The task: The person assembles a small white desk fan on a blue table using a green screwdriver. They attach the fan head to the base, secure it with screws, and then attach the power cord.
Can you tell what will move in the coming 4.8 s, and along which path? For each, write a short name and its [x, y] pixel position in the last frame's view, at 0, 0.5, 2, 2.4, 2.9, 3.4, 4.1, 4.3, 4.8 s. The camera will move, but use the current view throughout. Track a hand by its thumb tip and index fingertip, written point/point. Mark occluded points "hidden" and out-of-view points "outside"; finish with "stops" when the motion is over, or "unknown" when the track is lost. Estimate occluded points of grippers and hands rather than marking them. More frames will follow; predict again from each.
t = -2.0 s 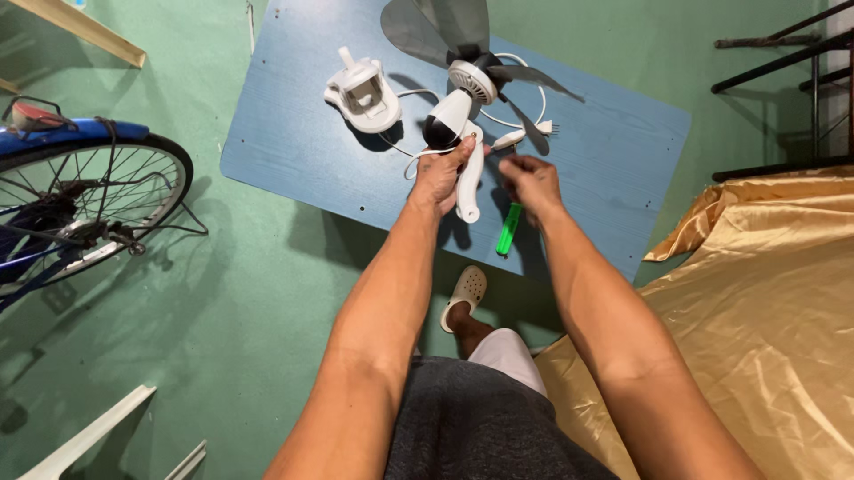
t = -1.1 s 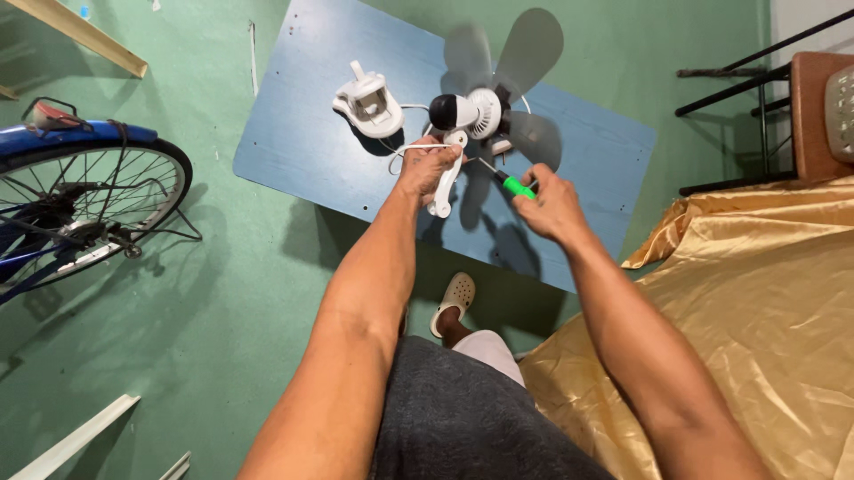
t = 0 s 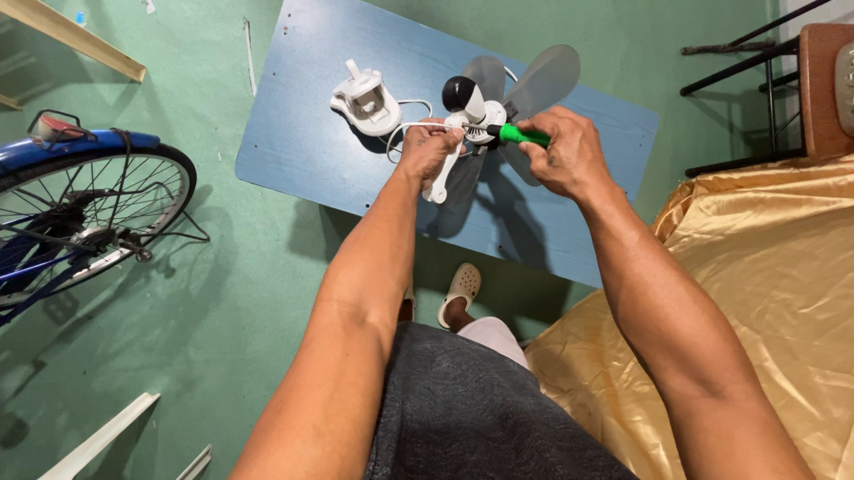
white fan head with grey blades and arm: [486, 116] [484, 115] [482, 123] [483, 122] [478, 136] [474, 133] stops
left hand: [460, 133]/[457, 126] [460, 131]/[456, 125] [461, 136]/[455, 129] [462, 133]/[457, 126] [459, 145]/[448, 132] [460, 142]/[445, 128] stops
right hand: [525, 147]/[519, 127] [523, 143]/[520, 124] [520, 153]/[537, 131] [515, 145]/[539, 145] [514, 152]/[531, 141] [514, 157]/[522, 140] [514, 147]/[521, 159] [524, 157]/[526, 142] [524, 153]/[528, 140]

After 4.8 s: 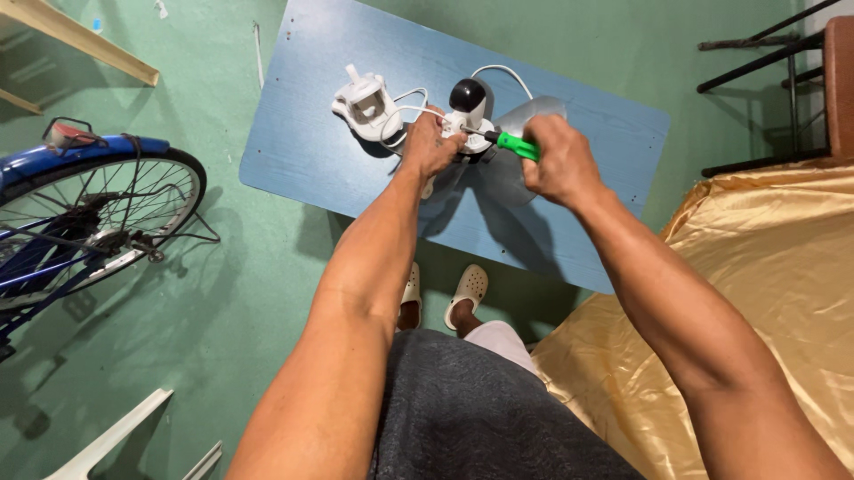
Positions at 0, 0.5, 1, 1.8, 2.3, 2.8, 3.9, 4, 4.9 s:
green screwdriver: [504, 140] [500, 132] [502, 133] [498, 141] [491, 122] [485, 120] stops
right hand: [524, 150]/[529, 137] [522, 154]/[520, 139] [522, 152]/[525, 142] [509, 155]/[518, 144] [503, 130]/[515, 124] [514, 133]/[505, 122] [505, 113]/[516, 120] [498, 130]/[518, 118] [519, 136]/[510, 126]

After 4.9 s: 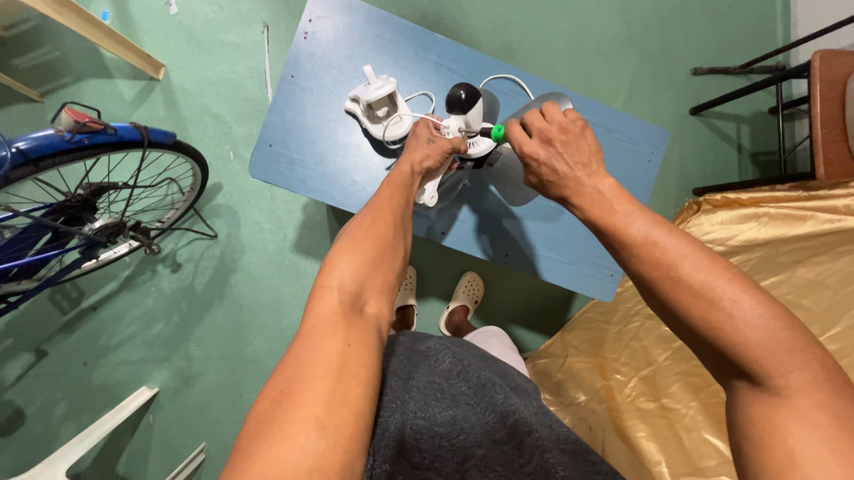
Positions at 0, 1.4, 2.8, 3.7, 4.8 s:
white fan head with grey blades and arm: [475, 128] [476, 134] [474, 127] [482, 126] [456, 100]
green screwdriver: [496, 132] [497, 146] [497, 140] [502, 151] [518, 155]
left hand: [463, 146]/[454, 136] [460, 144]/[441, 122] [464, 138]/[441, 114] [464, 137]/[447, 113] [451, 110]/[457, 114]
right hand: [530, 148]/[522, 138] [504, 153]/[512, 148] [525, 160]/[513, 146] [509, 150]/[514, 163] [512, 160]/[528, 158]

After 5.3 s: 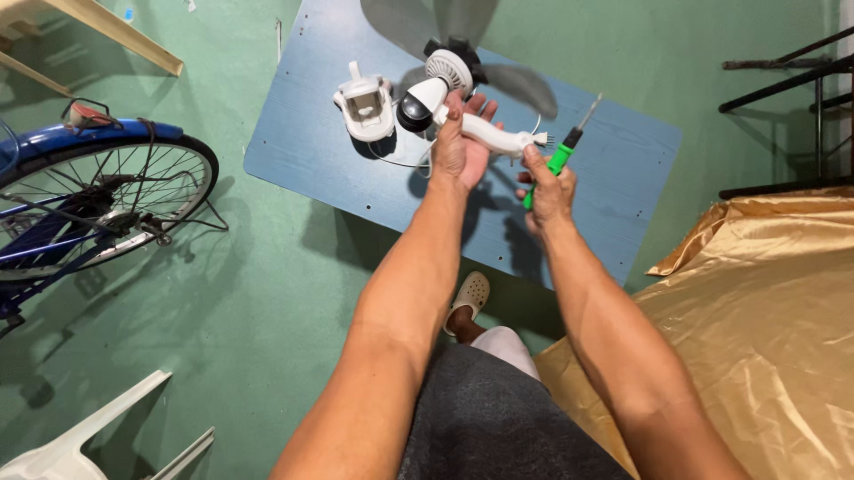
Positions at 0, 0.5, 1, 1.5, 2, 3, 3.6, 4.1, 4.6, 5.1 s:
white fan head with grey blades and arm: [447, 77] [458, 85] [439, 87] [430, 77] [443, 75] [435, 68] [403, 64] [321, 69] [276, 63] [273, 54]
green screwdriver: [562, 155] [582, 141] [570, 142] [513, 207] [509, 206] [517, 187] stops
white clip base of the fan: [364, 105] [364, 105] [364, 105] [364, 105] [364, 105] [364, 105] [364, 105] [364, 105] [338, 118] [369, 93]
left hand: [453, 108]/[461, 90] [488, 133]/[493, 140] [467, 121]/[471, 110] [457, 116]/[461, 113] [471, 117]/[470, 113] [463, 114]/[463, 112] [435, 102]/[437, 96] [364, 101]/[370, 95] [324, 89]/[339, 83] [319, 79]/[338, 74]
right hand: [531, 146]/[529, 158] [531, 140]/[534, 136] [536, 142]/[543, 158] [514, 223]/[525, 211] [505, 217]/[519, 205] [531, 156]/[537, 157] [523, 165]/[525, 155] [487, 146]/[476, 151] [405, 116]/[413, 138] [448, 123]/[452, 131]

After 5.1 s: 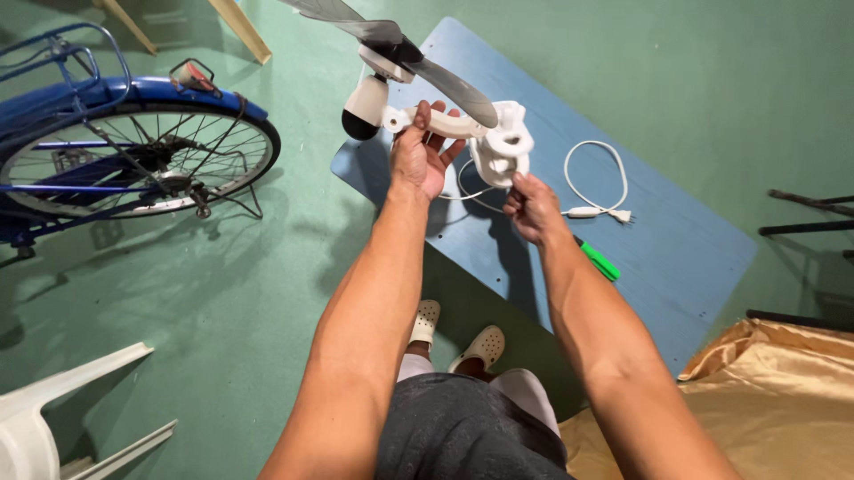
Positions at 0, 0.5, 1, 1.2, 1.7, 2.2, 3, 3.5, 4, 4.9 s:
white fan head with grey blades and arm: [386, 73] [446, 56] [491, 61] [475, 75] [486, 92] [499, 117] [484, 151] [468, 152] [466, 158] [480, 225]
white clip base of the fan: [502, 143] [578, 161] [620, 165] [623, 161] [610, 168] [592, 200] [588, 201] [577, 198] [577, 205] [597, 185]
left hand: [422, 107]/[436, 105] [477, 95]/[480, 97] [516, 104]/[512, 109] [505, 103]/[510, 110] [513, 120]/[512, 129] [542, 143]/[522, 118] [533, 156]/[531, 152] [527, 161]/[480, 142] [506, 174]/[513, 162] [546, 195]/[526, 182]
right hand: [516, 173]/[517, 182] [605, 192]/[605, 200] [634, 189]/[634, 202] [626, 194]/[626, 201] [610, 200]/[613, 208] [617, 200]/[613, 215] [618, 192]/[607, 203] [603, 194]/[596, 207] [601, 189]/[589, 201] [610, 145]/[608, 161]

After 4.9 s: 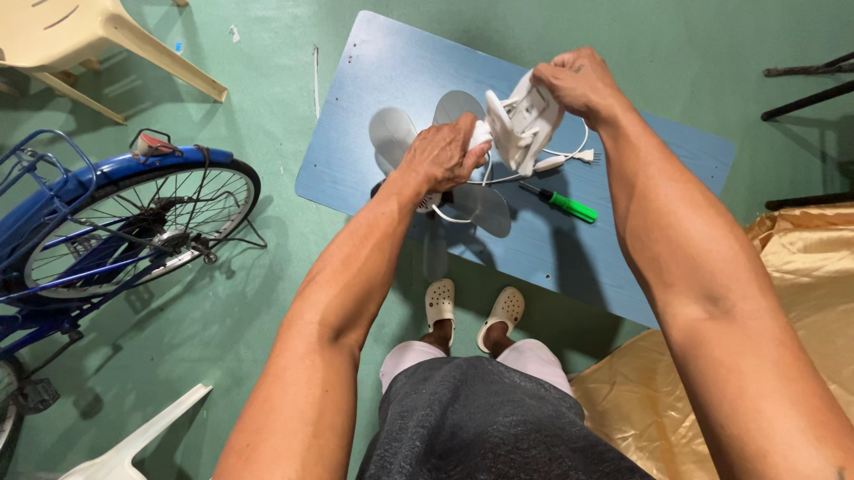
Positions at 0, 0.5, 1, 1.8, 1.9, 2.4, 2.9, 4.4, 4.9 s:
white fan head with grey blades and arm: [432, 193] [456, 219] [468, 242] [469, 243] [469, 243] [471, 245] [468, 240] [489, 228] [493, 228]
white clip base of the fan: [523, 120] [467, 97] [464, 127] [468, 117] [468, 117] [470, 113] stops
small metal screw: hidden [497, 107] [471, 128] [462, 145] [462, 147] [463, 149] [464, 152] [503, 79] [492, 76]
left hand: [486, 145]/[465, 138] [449, 121]/[447, 144] [466, 147]/[464, 167] [479, 166]/[476, 164] [479, 166]/[477, 162] [479, 171]/[478, 161] [475, 168]/[475, 156] [473, 144]/[469, 149] [481, 151]/[473, 151]
right hand: [539, 76]/[544, 93] [504, 94]/[505, 89] [475, 124]/[467, 114] [473, 144]/[464, 135] [472, 149]/[465, 140] [472, 147]/[466, 144] [480, 149]/[470, 141] [510, 83]/[514, 77] [499, 79]/[505, 72]

